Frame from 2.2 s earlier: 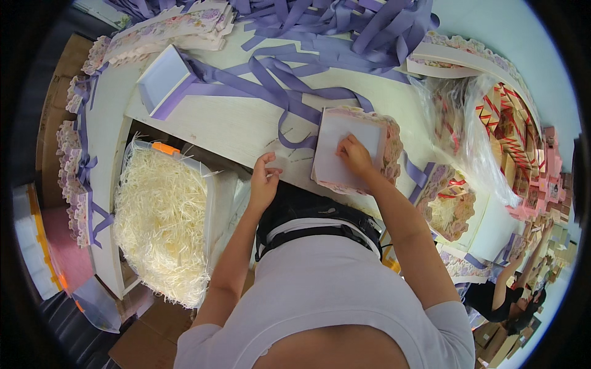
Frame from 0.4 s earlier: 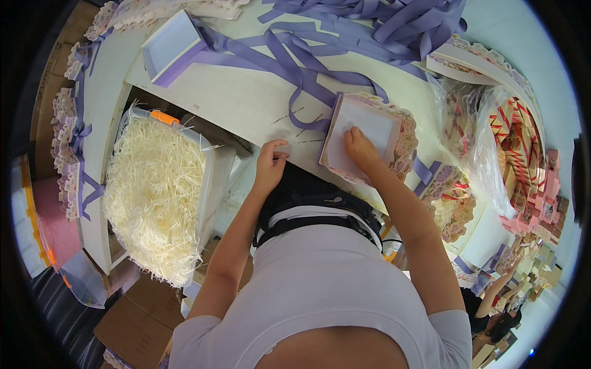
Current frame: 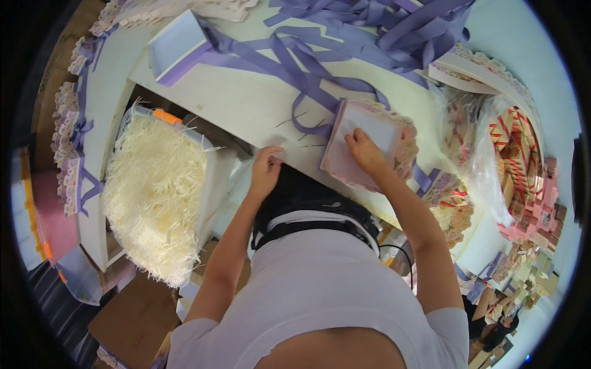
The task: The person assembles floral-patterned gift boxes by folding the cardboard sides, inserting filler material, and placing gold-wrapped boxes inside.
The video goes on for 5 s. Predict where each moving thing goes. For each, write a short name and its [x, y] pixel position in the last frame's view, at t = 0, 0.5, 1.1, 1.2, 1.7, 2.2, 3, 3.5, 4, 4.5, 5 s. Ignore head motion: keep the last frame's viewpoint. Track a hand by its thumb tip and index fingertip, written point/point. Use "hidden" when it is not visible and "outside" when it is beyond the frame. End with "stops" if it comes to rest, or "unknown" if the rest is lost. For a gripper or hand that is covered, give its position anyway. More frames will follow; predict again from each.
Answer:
floral gift box with purple ribbons: [369, 145] [360, 148] [366, 146] [366, 146] [362, 140] [307, 113] stops
first bunch of shredded paper filler: hidden hidden hidden hidden hidden hidden [116, 215] [117, 209] [79, 153] [185, 106] [326, 125]
left hand: [275, 163]/[278, 149] [283, 169]/[287, 155] [312, 160]/[303, 142] [324, 159]/[312, 140] [331, 157]/[330, 136] [171, 220]/[151, 210] [123, 221]/[109, 215] [136, 222]/[131, 214] [129, 215]/[110, 211] [188, 108]/[183, 91] [308, 121]/[313, 111]
right hand: [353, 144]/[350, 138] [412, 138]/[413, 142] [402, 164]/[415, 148] [397, 174]/[413, 152] [398, 167]/[409, 149] [357, 125]/[380, 105] [127, 224]/[110, 209] [112, 199]/[104, 199] [70, 132]/[70, 136] [231, 91]/[231, 81] [342, 135]/[358, 114]

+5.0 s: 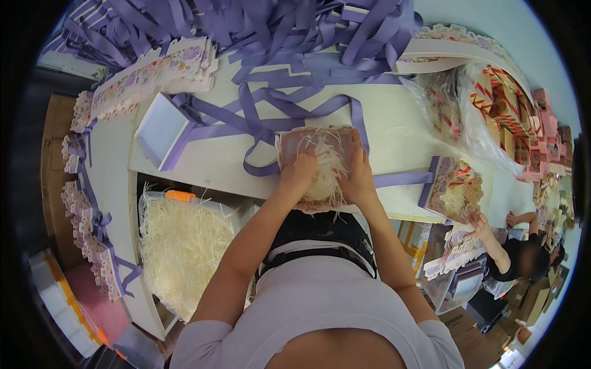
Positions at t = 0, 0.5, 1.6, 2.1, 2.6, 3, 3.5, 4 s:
floral gift box with purple ribbons: [320, 168] [365, 160] [323, 178] [334, 170] [326, 168] stops
first bunch of shredded paper filler: [325, 168] [364, 153] [322, 175] [328, 165] [314, 176] stops
second bunch of shredded paper filler: hidden hidden hidden hidden hidden [178, 273] [161, 272] [147, 274]
left hand: [308, 165]/[309, 153] [324, 177]/[328, 168] [292, 195]/[288, 171] [209, 236]/[199, 230] [189, 269]/[188, 267] [182, 281]/[163, 270] [217, 279]/[207, 273] [152, 290]/[150, 264]
right hand: [342, 169]/[349, 145] [346, 168]/[339, 156] [358, 201]/[360, 184] [337, 180]/[328, 166] [356, 145]/[351, 134] [184, 287]/[154, 263] [134, 260]/[138, 258] [126, 254]/[129, 251]

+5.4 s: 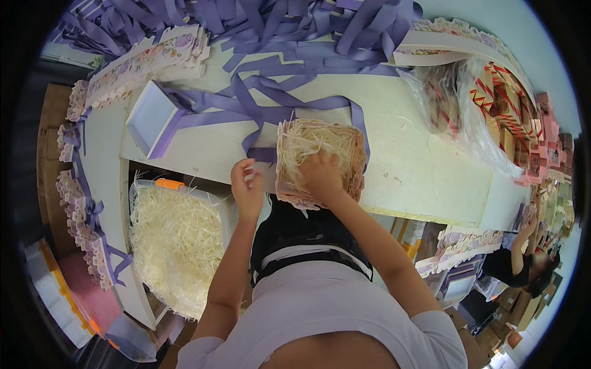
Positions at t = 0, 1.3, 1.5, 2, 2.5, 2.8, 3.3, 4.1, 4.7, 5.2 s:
floral gift box with purple ribbons: [320, 163] [395, 158] [411, 164] [480, 208] stops
second bunch of shredded paper filler: [319, 157] [396, 158] [411, 164] [477, 208] stops
gold box with red ribbon: hidden hidden hidden hidden hidden hidden hidden [493, 91] [496, 186] [484, 217]
left hand: [259, 172]/[258, 163] [328, 157]/[334, 165] [352, 156]/[353, 162] [402, 195]/[403, 195] [308, 182]/[310, 178] [305, 185]/[306, 181] [302, 177]/[303, 173] [358, 179]/[357, 172] [489, 204]/[485, 173] [483, 209]/[485, 194]
right hand: [311, 176]/[303, 164] [378, 214]/[384, 202] [386, 210]/[390, 203] [430, 226]/[440, 215] [447, 220]/[455, 208] [451, 223]/[457, 210] [486, 115]/[497, 103] [492, 106]/[501, 96] [505, 202]/[509, 192] [494, 216]/[501, 196]

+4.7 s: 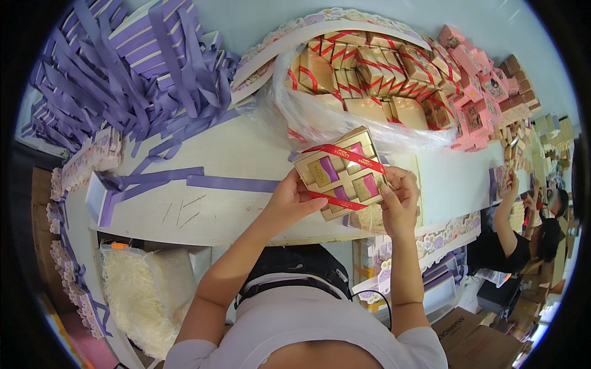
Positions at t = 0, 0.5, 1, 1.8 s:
gold box with red ribbon: [342, 173] [357, 218] [379, 181] hidden
left hand: [325, 202]/[318, 165] [349, 209]/[354, 188] [278, 211]/[280, 198] [105, 231]/[104, 233]
right hand: [381, 186]/[385, 168] [375, 211]/[375, 181] [395, 184]/[393, 172] [182, 212]/[173, 210]

